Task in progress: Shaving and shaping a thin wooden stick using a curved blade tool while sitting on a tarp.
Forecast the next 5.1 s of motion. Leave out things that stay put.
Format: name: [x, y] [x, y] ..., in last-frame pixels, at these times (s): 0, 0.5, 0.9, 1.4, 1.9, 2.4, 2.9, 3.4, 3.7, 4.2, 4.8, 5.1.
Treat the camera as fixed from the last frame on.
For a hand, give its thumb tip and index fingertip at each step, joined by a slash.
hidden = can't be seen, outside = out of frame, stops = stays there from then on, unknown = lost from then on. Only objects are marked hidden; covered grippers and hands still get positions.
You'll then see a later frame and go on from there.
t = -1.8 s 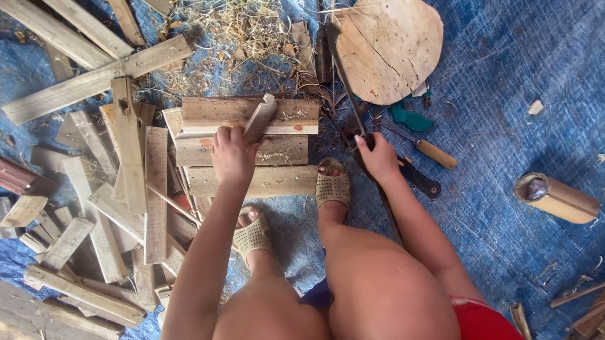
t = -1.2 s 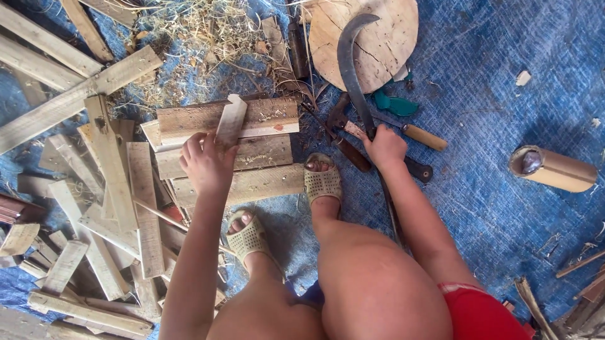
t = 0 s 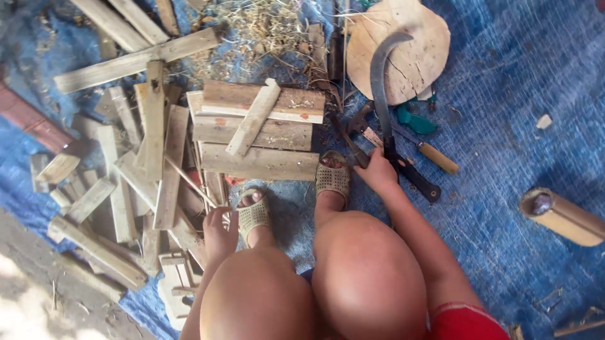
gouge chisel with brown wooden handle: [354, 149] [349, 149] [338, 165] [332, 166] [331, 168] [332, 169] [334, 162] [350, 150] [354, 146] [347, 126] hidden hidden
wooden slat with a hole and a carved circle: [155, 121] [155, 121] [155, 121] [155, 121] [151, 130] [150, 136] [154, 120] [301, 149] [296, 142] [299, 134] [301, 128] [299, 123]
left hand: [236, 213]/[230, 210] [214, 238]/[201, 236] [180, 234]/[154, 233] [166, 219]/[135, 219] [156, 171]/[160, 175] [151, 180]/[163, 189] [159, 175]/[166, 187] [263, 184]/[261, 190] [254, 173]/[239, 170] [294, 163]/[292, 132] [295, 160]/[292, 131] [294, 157]/[291, 129]
right hand: [360, 165]/[373, 158] [354, 163]/[362, 177] [345, 182]/[359, 179] [335, 183]/[349, 183] [335, 184]/[347, 187] [331, 183]/[352, 172] [338, 177]/[353, 168] [359, 169]/[366, 149] [367, 161]/[370, 139] [356, 136]/[358, 119] [331, 106]/[347, 104] [322, 103]/[328, 101]

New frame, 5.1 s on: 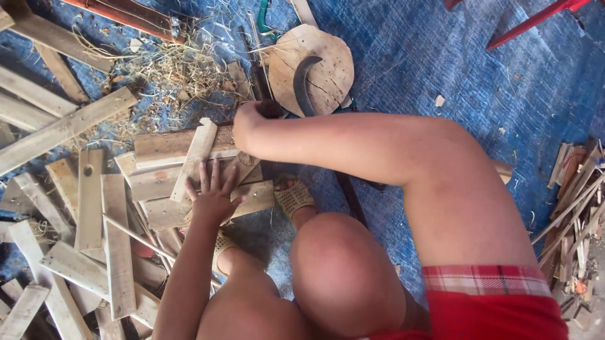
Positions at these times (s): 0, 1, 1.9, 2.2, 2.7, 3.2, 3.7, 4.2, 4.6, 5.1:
gouge chisel with brown wooden handle: hidden hidden [293, 148] [287, 158] [293, 157] [287, 157] [285, 134] [280, 145] [285, 150] [268, 138]
right hand: [257, 137]/[262, 133] [287, 159]/[285, 147] [278, 151]/[302, 155] [293, 156]/[294, 146] [280, 157]/[300, 163] [278, 160]/[293, 157] [290, 136]/[285, 118] [280, 151]/[297, 146] [271, 144]/[290, 159] [272, 146]/[279, 133]

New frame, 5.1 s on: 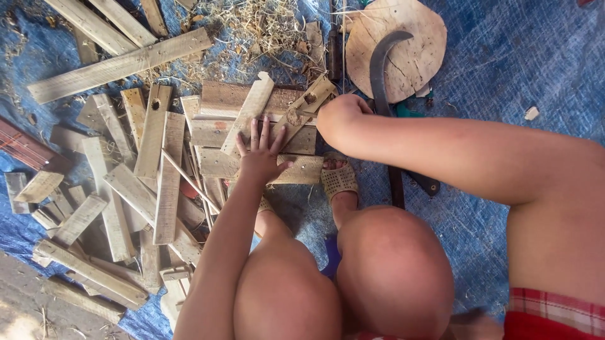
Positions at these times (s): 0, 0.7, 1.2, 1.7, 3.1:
gouge chisel with brown wooden handle: [331, 113] [339, 112] [342, 115] [351, 123] [339, 111]
right hand: [334, 123]/[343, 110] [335, 118]/[341, 119] [332, 118]/[337, 117] [334, 114]/[351, 132] [340, 114]/[359, 118]

